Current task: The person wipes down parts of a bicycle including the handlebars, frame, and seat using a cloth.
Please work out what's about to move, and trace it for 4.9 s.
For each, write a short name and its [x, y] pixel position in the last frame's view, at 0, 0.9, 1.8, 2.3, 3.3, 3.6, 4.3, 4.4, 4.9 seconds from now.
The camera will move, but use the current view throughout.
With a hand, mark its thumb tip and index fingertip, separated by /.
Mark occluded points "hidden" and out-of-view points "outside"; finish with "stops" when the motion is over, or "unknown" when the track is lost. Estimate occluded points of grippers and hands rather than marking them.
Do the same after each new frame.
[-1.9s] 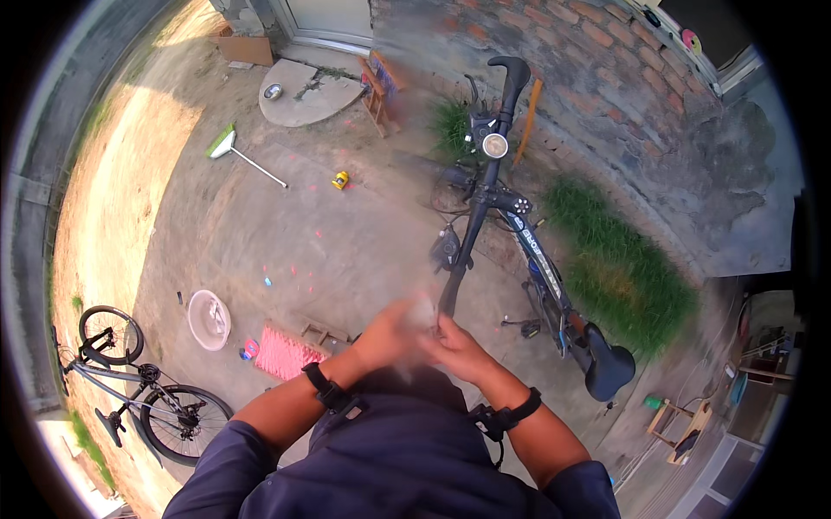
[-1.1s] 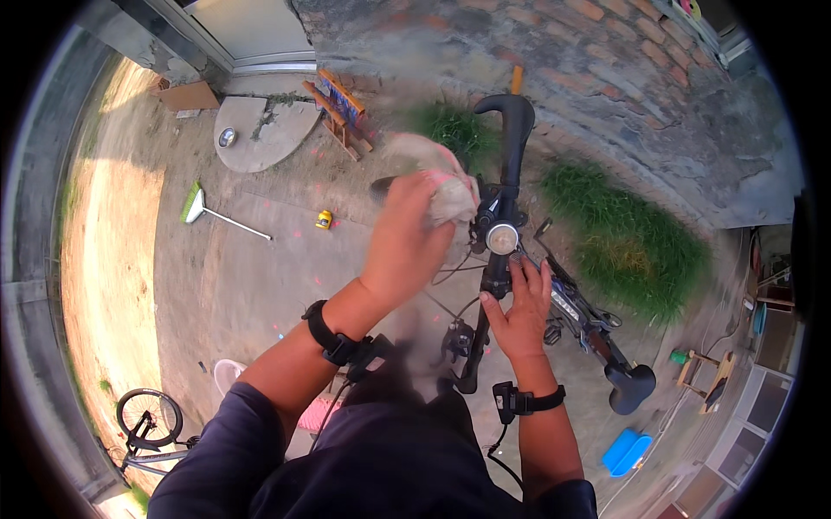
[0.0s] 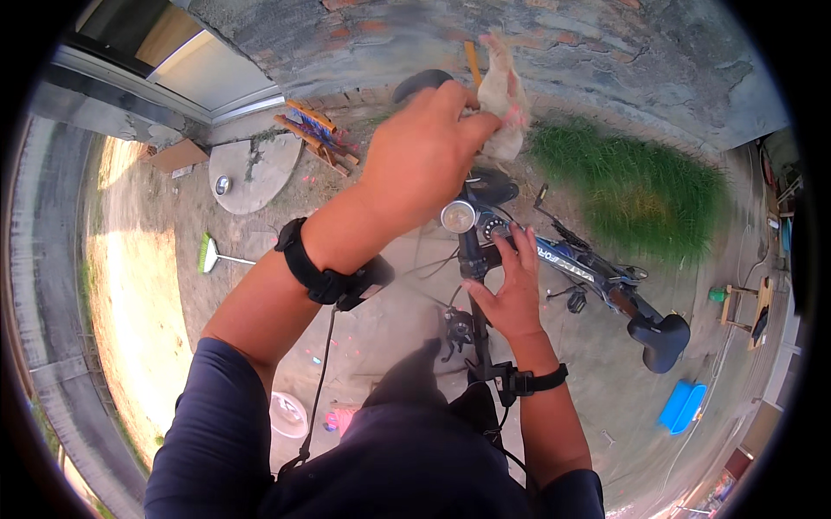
beige and pink cloth: [501, 104] [446, 248] [452, 234] [457, 302] [481, 190] [478, 184] [485, 243] [485, 250] [509, 313]
black and blue Forever bicycle: [571, 269] [570, 269] [569, 270] [556, 278] [538, 256] [536, 255] [527, 262] [531, 263] [555, 266]
left hand: [471, 145]/[488, 128] [449, 236]/[432, 237] [476, 228]/[474, 221] [454, 308]/[451, 284] [478, 277]/[454, 254] stops
right hand: [471, 279]/[496, 239] [504, 259]/[509, 232] [511, 261]/[515, 234] [493, 316]/[496, 273] [462, 177]/[460, 164] [456, 168]/[454, 156] [501, 256]/[482, 243] [507, 260]/[487, 253] [521, 329]/[517, 305]

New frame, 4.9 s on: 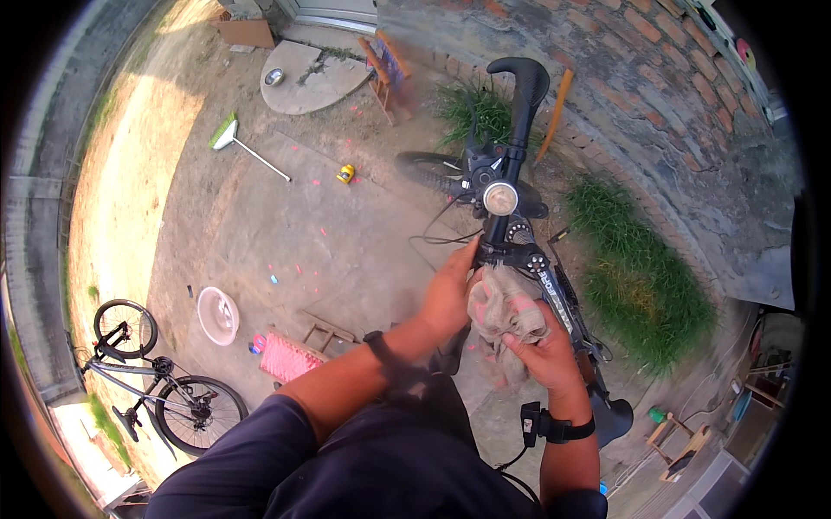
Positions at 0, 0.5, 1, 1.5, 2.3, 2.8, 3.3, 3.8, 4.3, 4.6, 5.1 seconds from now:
beige and pink cloth: [501, 315] [467, 341] [466, 335] [491, 360] [501, 325] [526, 273] [548, 263] [508, 298] [502, 332] [459, 326] [485, 295]
black and blue Forever bicycle: [557, 298] [555, 299] [555, 299] [555, 299] [559, 301] [570, 317] [554, 301] [557, 305] stops
left hand: [487, 276]/[477, 237] [464, 337]/[481, 316] [452, 322]/[466, 290] [485, 379]/[504, 336] [467, 280]/[474, 251] [464, 279]/[477, 253] [468, 283]/[476, 251] [451, 279]/[475, 249] [453, 293]/[471, 259] [449, 335]/[457, 309] [476, 309]/[492, 291]
right hand: [505, 336]/[512, 313] [463, 370]/[472, 340] [489, 373]/[499, 322] [519, 332]/[493, 333] [505, 323]/[507, 303] [537, 286]/[535, 262] [567, 264]/[568, 240] [500, 307]/[506, 289] [508, 326]/[514, 315] [470, 339]/[467, 307] [593, 365]/[610, 349]

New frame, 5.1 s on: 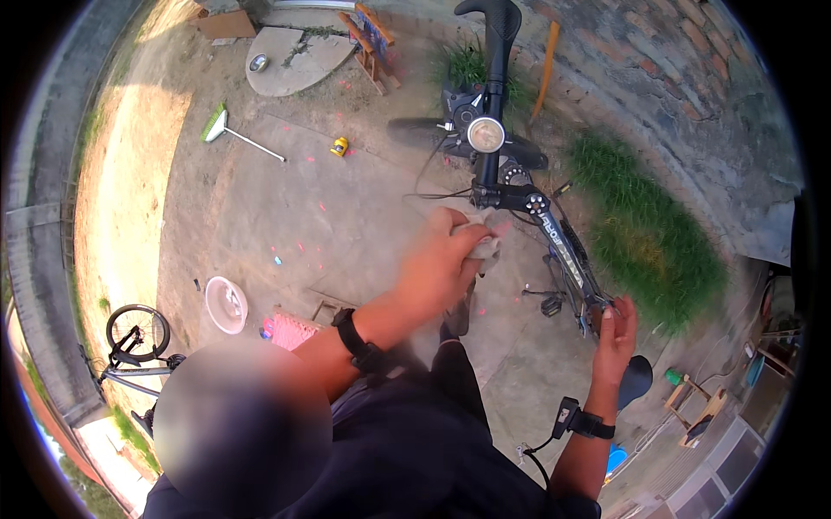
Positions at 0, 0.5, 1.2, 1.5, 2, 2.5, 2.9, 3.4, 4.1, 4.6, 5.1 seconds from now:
beige and pink cloth: [482, 241] [484, 223] [420, 334] [396, 371] [433, 252] [429, 251] [396, 259] [384, 270] [375, 275] [367, 277] [354, 277]
black and blue Forever bicycle: [564, 252] [561, 248] [557, 240] [559, 244] [569, 251] [565, 250] [549, 251] [535, 250] [529, 252] [523, 251] [521, 256]
left hand: [474, 258]/[489, 236] [477, 231]/[487, 217] [446, 337]/[460, 316] [431, 347]/[408, 340] [450, 213]/[434, 188] [448, 213]/[438, 194] [405, 228]/[402, 209] [389, 237]/[386, 222] [377, 227]/[374, 226] [365, 228]/[365, 230] [352, 230]/[354, 233]
right hand: [607, 314]/[623, 297] [593, 355]/[616, 337] [589, 352]/[613, 336] [593, 355]/[616, 338] [641, 365]/[641, 362] [632, 369]/[632, 368] [604, 383]/[605, 376] [585, 397]/[581, 383] [576, 401]/[565, 390] [572, 405]/[559, 395] [570, 406]/[558, 395]

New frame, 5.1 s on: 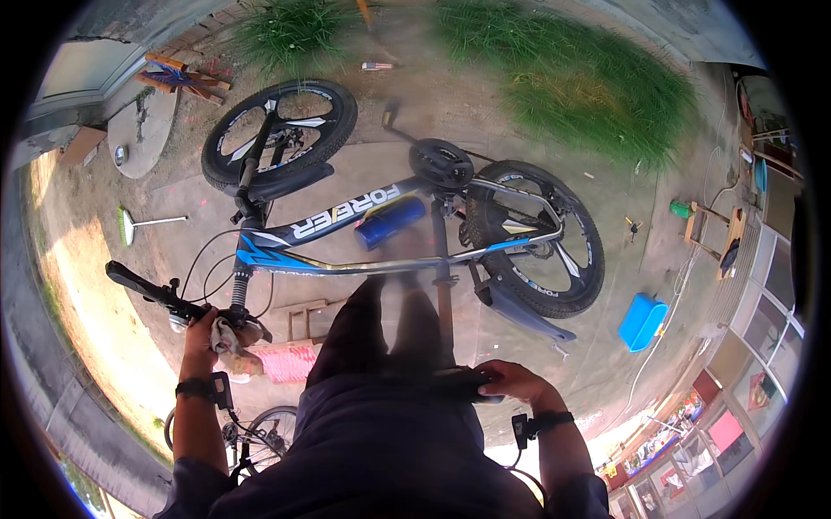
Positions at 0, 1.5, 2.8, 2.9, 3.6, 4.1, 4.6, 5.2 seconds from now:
beige and pink cloth: [235, 343] [232, 339] [232, 335] [232, 336] [235, 341] [233, 340] [222, 356] [192, 286]
black and blue Forever bicycle: [357, 249] [357, 277] [354, 283] [354, 284] [332, 285] [331, 279] [354, 221] [324, 265]
left hand: [212, 310]/[215, 309] [201, 305]/[204, 296] [199, 304]/[200, 295] [199, 305]/[200, 295] [199, 315]/[193, 286] [196, 324]/[195, 302] [185, 355]/[194, 346] [214, 300]/[186, 289]
right hand: [480, 392]/[474, 372] [518, 365]/[519, 350] [522, 375]/[526, 350] [522, 376]/[525, 351] [559, 353]/[559, 334] [569, 345]/[568, 325] [564, 359]/[594, 343] [279, 337]/[282, 309]

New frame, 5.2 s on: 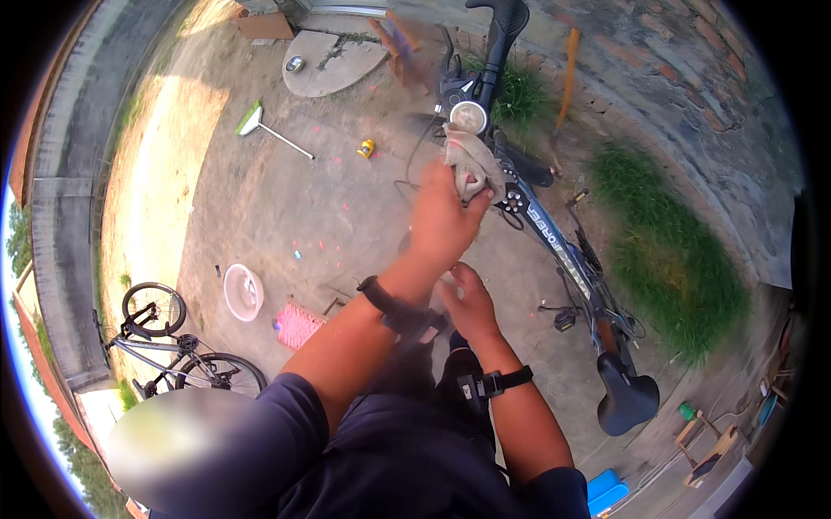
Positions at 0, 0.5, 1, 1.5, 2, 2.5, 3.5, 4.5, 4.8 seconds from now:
beige and pink cloth: [473, 165] [422, 161] [487, 280] [494, 183] [502, 199] [497, 191] [502, 171] [493, 168] [508, 174]
black and blue Forever bicycle: [553, 243] [553, 246] [550, 245] [543, 257] [544, 263] [540, 259] [535, 262] [520, 257] [526, 259]
left hand: [484, 191]/[455, 163] [423, 160]/[416, 156] [471, 287]/[486, 291] [446, 294]/[423, 284] [454, 288]/[430, 289] [455, 289]/[430, 290] [453, 286]/[429, 285] stops
right hand: [441, 284]/[452, 266] [422, 290]/[419, 294] [469, 311]/[496, 257] [479, 198]/[489, 177] [487, 199]/[493, 178] [484, 199]/[486, 184] [482, 176]/[485, 169] [467, 180]/[480, 163] [487, 185]/[495, 168]

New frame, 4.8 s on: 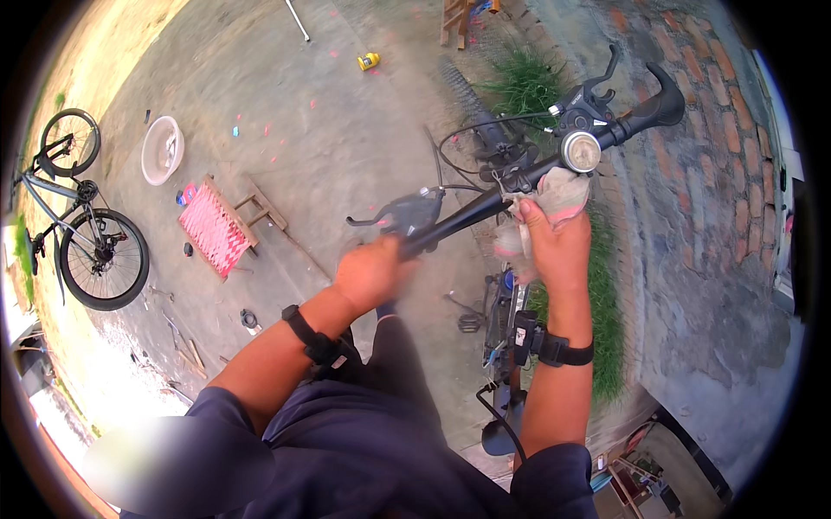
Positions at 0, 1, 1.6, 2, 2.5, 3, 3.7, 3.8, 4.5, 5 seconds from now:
beige and pink cloth: [551, 208] [487, 305] [524, 188] [514, 189] [508, 201] [505, 207] [502, 182] [501, 178] [521, 179] [454, 258]
black and blue Forever bicycle: [519, 293] [526, 281] [514, 278] [512, 279] [510, 279] [507, 279] [506, 280] [507, 282] [511, 282] [515, 277]
left hand: [416, 266]/[392, 245] [423, 307]/[423, 267] [509, 203]/[518, 178] [500, 215]/[517, 189] [489, 198]/[499, 178] [513, 171]/[502, 179] [502, 220]/[493, 195] [497, 221]/[501, 192] [524, 217]/[514, 183] [417, 281]/[439, 263]
right hand: [526, 203]/[540, 191] [460, 324]/[496, 284] [524, 222]/[542, 199] [520, 223]/[536, 202] [519, 224]/[534, 205] [522, 223]/[535, 201] [524, 222]/[535, 201] stops

